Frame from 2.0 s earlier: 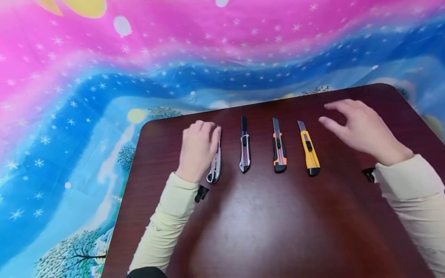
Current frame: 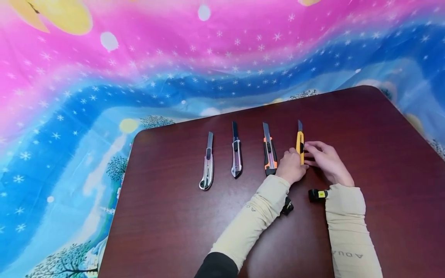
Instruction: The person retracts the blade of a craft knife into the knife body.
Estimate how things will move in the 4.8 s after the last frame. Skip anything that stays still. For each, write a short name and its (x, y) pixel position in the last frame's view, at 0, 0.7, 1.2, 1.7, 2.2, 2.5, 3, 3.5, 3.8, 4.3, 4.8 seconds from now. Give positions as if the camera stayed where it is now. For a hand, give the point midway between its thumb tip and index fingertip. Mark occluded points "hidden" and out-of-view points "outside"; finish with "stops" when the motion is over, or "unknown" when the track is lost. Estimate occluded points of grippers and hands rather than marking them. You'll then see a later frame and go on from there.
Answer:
yellow craft knife: (300, 145) (272, 162) (250, 166) (249, 165) (251, 163) (252, 163) (253, 163) (256, 162) (256, 160) (252, 151) (251, 153)
left hand: (305, 161) (283, 179) (260, 177) (258, 176) (259, 178) (259, 178) (261, 179) (262, 178) (262, 180) (260, 171) (260, 172)
right hand: (309, 143) (276, 147) (251, 158) (249, 161) (251, 157) (252, 157) (253, 156) (255, 153) (255, 152) (249, 142) (249, 145)

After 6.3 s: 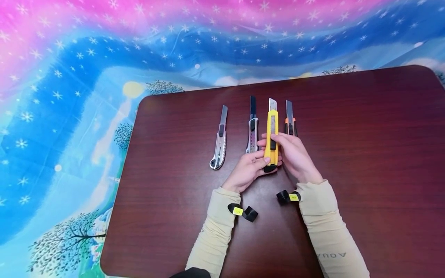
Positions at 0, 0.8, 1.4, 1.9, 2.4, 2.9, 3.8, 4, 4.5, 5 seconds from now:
yellow craft knife: (272, 137) (273, 141) (270, 140) (268, 139) (270, 137) (280, 140) (346, 134) (342, 136) (342, 141) (345, 139)
orange and black craft knife: (291, 128) (291, 128) (291, 128) (291, 128) (291, 128) (291, 128) (291, 128) (291, 128) (299, 134) (298, 137)
left hand: (277, 156) (277, 157) (274, 156) (272, 154) (272, 152) (280, 157) (292, 148) (294, 145) (300, 150) (301, 153)
right hand: (269, 136) (269, 137) (267, 139) (265, 139) (266, 140) (275, 150) (338, 136) (336, 138) stops

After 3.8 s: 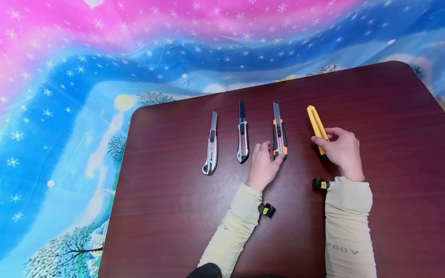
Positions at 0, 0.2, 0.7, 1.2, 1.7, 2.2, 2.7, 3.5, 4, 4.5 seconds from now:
orange and black craft knife: (280, 134) (280, 134) (281, 134) (280, 136) (280, 137) (282, 139) (271, 138) stops
left hand: (279, 148) (281, 145) (287, 149) (288, 152) (288, 151) (288, 152) (276, 156) (280, 160) (279, 160) (275, 156)
right hand: (322, 133) (320, 136) (319, 139) (322, 138) (323, 133) (307, 126) (282, 130) (272, 131) stops

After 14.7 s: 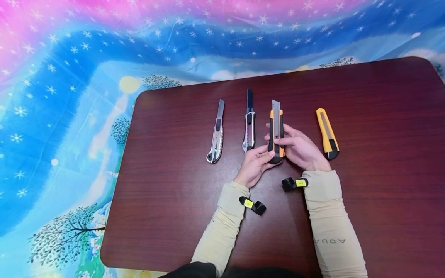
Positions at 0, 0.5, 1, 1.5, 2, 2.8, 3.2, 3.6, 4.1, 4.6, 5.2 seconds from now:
orange and black craft knife: (277, 132) (276, 132) (276, 133) (276, 131) (277, 132) (277, 131) (277, 131) (279, 132) (293, 135) (289, 140) (288, 138)
left hand: (279, 149) (279, 149) (278, 148) (277, 146) (278, 147) (279, 149) (280, 149) (276, 147) (247, 138) (250, 141) (254, 145)
right hand: (273, 131) (273, 133) (273, 133) (273, 132) (271, 133) (273, 136) (274, 134) (278, 134) (293, 140) stops

